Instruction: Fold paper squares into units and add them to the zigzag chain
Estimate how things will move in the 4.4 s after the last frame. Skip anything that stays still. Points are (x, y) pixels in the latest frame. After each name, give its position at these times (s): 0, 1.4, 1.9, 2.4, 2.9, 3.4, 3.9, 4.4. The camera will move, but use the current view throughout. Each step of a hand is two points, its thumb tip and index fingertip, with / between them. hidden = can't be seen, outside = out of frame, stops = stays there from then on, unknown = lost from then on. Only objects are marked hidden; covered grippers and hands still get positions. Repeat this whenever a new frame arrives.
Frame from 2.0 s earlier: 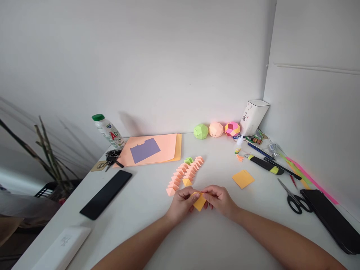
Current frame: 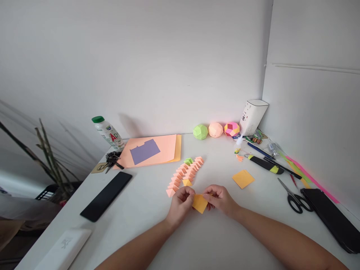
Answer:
orange paper square with creases: (200, 203) (199, 199) (202, 202) (201, 207) (201, 195) (203, 198) (206, 204) (206, 203)
left hand: (196, 192)/(193, 196) (195, 188)/(193, 193) (199, 192)/(198, 197) (201, 193)/(199, 198) (196, 188)/(195, 193) (199, 192)/(198, 196) (202, 196)/(203, 191) (202, 196)/(201, 191)
right hand: (203, 195)/(204, 198) (207, 192)/(203, 193) (205, 206)/(195, 206) (209, 204)/(201, 200) (208, 190)/(207, 184) (207, 192)/(207, 196) (208, 197)/(208, 200) unknown

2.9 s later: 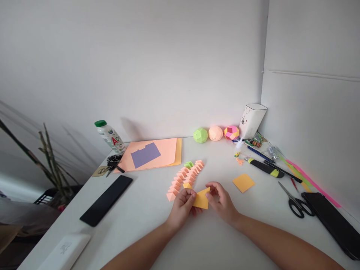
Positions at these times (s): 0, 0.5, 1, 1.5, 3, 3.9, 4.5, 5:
orange paper square with creases: (201, 200) (204, 203) (206, 208) (206, 207) (204, 201) (206, 206) (206, 193) (203, 200)
left hand: (196, 192)/(195, 197) (199, 196)/(198, 200) (202, 200)/(203, 195) (202, 201)/(201, 195) (201, 200)/(202, 198) (202, 203)/(201, 192) (196, 194)/(195, 199) (198, 194)/(197, 204)
right hand: (208, 194)/(207, 188) (207, 196)/(207, 201) (208, 201)/(208, 204) unknown

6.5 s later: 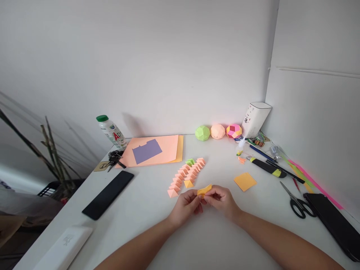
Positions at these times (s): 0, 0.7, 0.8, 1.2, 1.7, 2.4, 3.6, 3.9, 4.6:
left hand: (202, 194)/(205, 200) (203, 195)/(204, 201) (203, 196)/(204, 202) (203, 196)/(204, 202) (201, 192)/(202, 199) (201, 193)/(203, 201) (204, 198)/(202, 204) (204, 202)/(203, 206) (203, 197)/(198, 204)

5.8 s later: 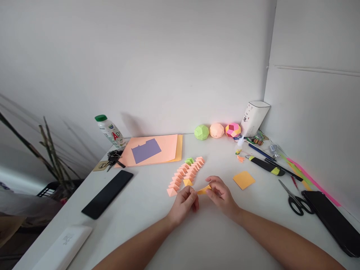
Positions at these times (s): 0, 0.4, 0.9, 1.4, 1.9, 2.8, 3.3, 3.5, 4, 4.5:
orange paper square with creases: (203, 191) (202, 201) stops
left hand: (197, 190)/(194, 199) (200, 191)/(200, 198) (202, 197)/(205, 194) (203, 198)/(205, 190) (203, 196)/(208, 194) (203, 197)/(208, 197) (203, 197)/(207, 199) (203, 197)/(206, 200) (202, 196)/(205, 199) (203, 194)/(202, 194)
right hand: (208, 190)/(211, 195) (205, 194)/(208, 201) (205, 194)/(211, 201) (205, 195)/(206, 199) (205, 194)/(208, 198) (205, 193)/(205, 195) (206, 194)/(206, 196) (206, 193)/(206, 197) (205, 195)/(203, 196) (205, 194)/(201, 192)

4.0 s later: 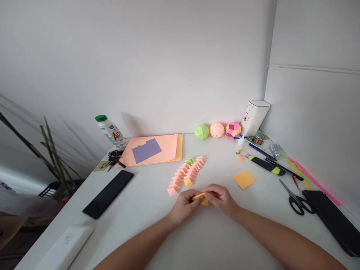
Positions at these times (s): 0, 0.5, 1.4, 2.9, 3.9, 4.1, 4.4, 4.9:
left hand: (203, 196)/(206, 199) (203, 194)/(203, 193) (203, 193)/(201, 197) (198, 193)/(195, 197) (198, 195)/(195, 200) (202, 196)/(197, 200) (200, 193)/(196, 198) (193, 185)/(193, 193)

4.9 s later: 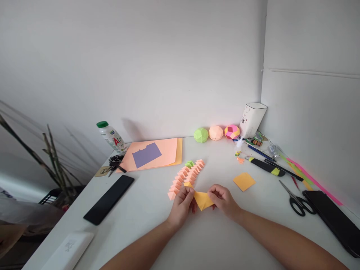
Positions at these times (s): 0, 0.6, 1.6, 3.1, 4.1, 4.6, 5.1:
left hand: (193, 188)/(193, 196) (197, 191)/(194, 190) (198, 196)/(200, 191) (200, 199)/(203, 191) (202, 199)/(207, 200) (203, 200)/(206, 203) (202, 200)/(206, 204)
right hand: (208, 193)/(210, 198) (207, 194)/(207, 193) (204, 198)/(201, 192) (206, 196)/(207, 203) (206, 197)/(210, 196) (205, 197)/(206, 198) (206, 196)/(206, 198)

